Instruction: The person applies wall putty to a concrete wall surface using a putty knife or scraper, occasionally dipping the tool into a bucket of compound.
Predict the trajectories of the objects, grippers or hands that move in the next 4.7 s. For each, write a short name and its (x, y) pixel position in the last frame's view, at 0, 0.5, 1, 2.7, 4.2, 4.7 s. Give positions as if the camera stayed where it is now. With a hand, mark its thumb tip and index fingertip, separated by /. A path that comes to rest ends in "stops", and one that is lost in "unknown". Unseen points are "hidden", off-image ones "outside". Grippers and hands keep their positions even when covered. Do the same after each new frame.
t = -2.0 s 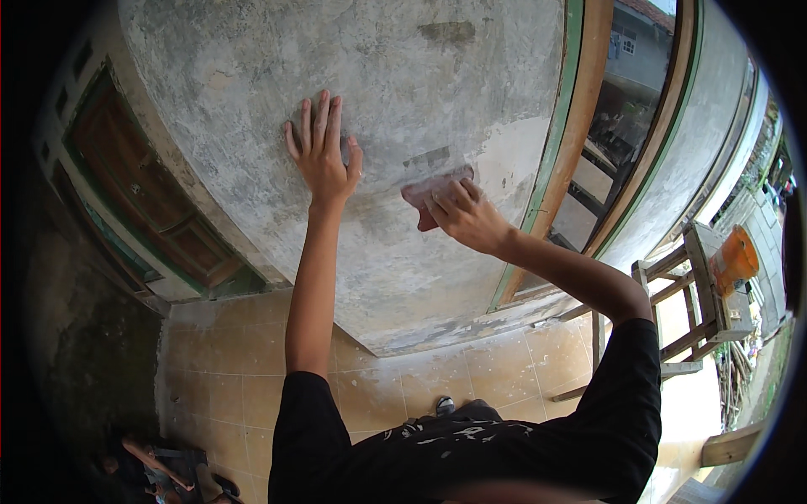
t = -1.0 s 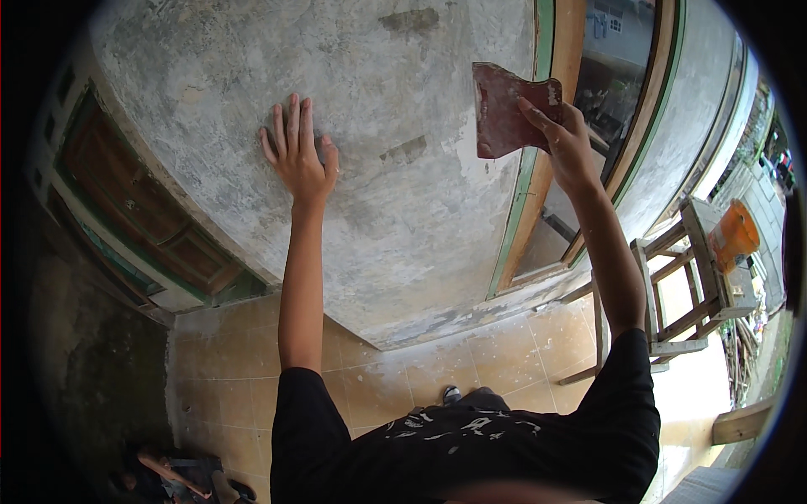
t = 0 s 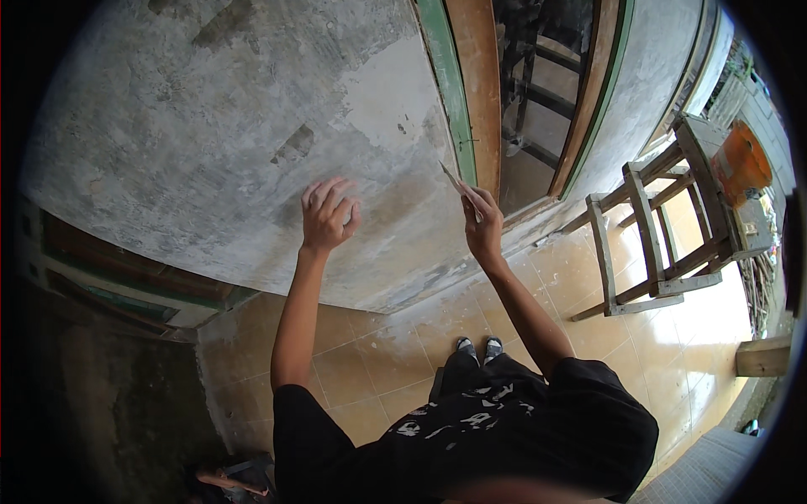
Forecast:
dark red plastic putty scraper: (464, 192) (461, 189) (421, 228) (414, 202) (403, 171) (413, 231)
left hand: (353, 204)/(352, 204) (350, 200)/(346, 201) (355, 200)/(349, 202) (348, 203)/(344, 204) (320, 220)/(318, 222) (325, 216)/(322, 218)
right hand: (465, 202)/(464, 184) (459, 207)/(460, 184) (436, 242)/(428, 221) (418, 204)/(418, 206) (407, 178)/(406, 182) (412, 222)/(410, 226)

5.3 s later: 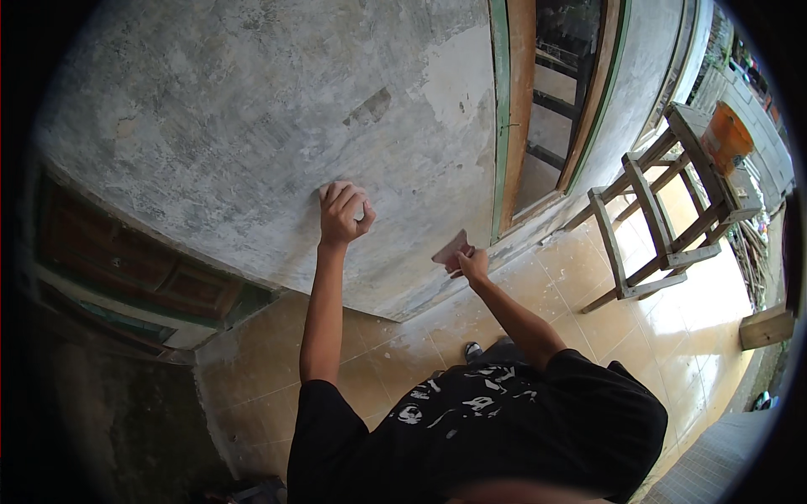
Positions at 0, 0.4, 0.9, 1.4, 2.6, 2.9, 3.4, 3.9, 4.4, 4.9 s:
dark red plastic putty scraper: (453, 252) (447, 230) (428, 246) (427, 262) (406, 219) (436, 255) (418, 195) (431, 244) (398, 190) (437, 216)
left hand: (368, 202)/(364, 205) (378, 228)/(380, 231) (447, 265)/(446, 267) (427, 280)/(426, 273) (338, 250)/(343, 250) (337, 245)/(345, 245) (335, 245)/(347, 244) (338, 246)/(346, 242) (342, 248)/(347, 244) (350, 242)/(354, 236)
right hand: (455, 248)/(454, 256) (455, 237)/(445, 244) (450, 277)/(439, 250) (439, 272)/(432, 273) (408, 222)/(407, 225) (440, 255)/(437, 260) (429, 201)/(423, 207) (435, 246)/(431, 250) (406, 201)/(400, 207) (442, 211)/(438, 217)

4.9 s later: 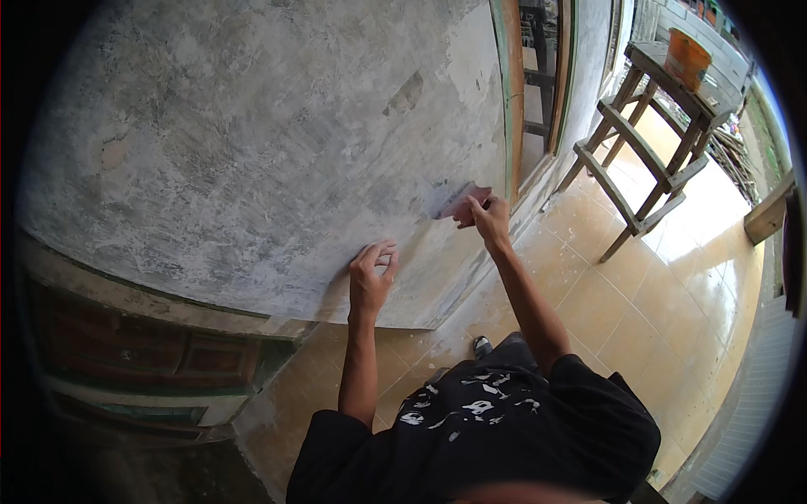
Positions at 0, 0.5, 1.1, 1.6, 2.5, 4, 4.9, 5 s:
dark red plastic putty scraper: (464, 203) (464, 215) (472, 210) (478, 185) (470, 169) (487, 211) (491, 219) (482, 205)
left hand: (393, 252)/(394, 245) (398, 258)/(391, 249) (412, 236)/(418, 206) (376, 250)/(393, 205) (378, 233)/(378, 220) (389, 241)/(389, 228) stops
right hand: (468, 197)/(465, 204) (472, 216)/(470, 224) (483, 211)/(477, 217) (485, 180)/(480, 186) (487, 191)/(477, 171) (493, 206)/(488, 205) (495, 211)/(493, 213) (489, 192)/(486, 197)

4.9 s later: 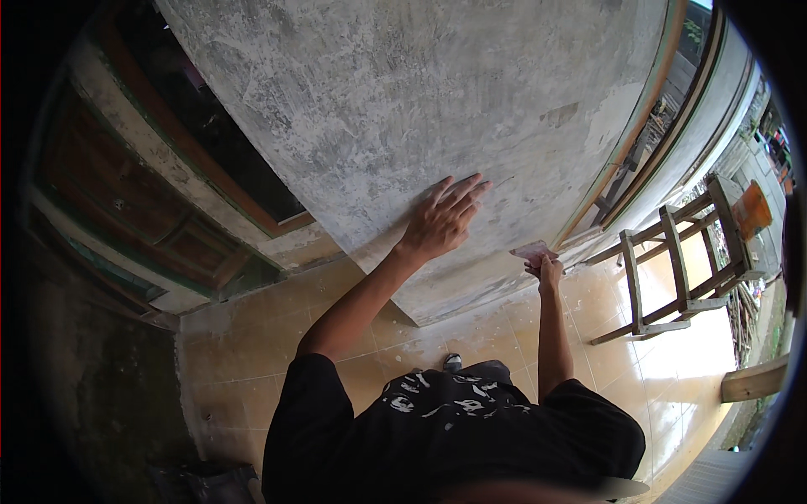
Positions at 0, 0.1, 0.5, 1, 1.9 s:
dark red plastic putty scraper: (533, 255) (534, 238) (566, 257) (642, 332) (713, 345)
left hand: (465, 220)/(473, 209) (463, 224)/(472, 213) (485, 239)/(486, 235) (568, 312)/(568, 311) (661, 322)/(658, 321)
right hand: (542, 250)/(537, 251) (547, 231)/(540, 234) (580, 264)/(566, 270) (650, 341)/(639, 343) (716, 355)/(710, 354)

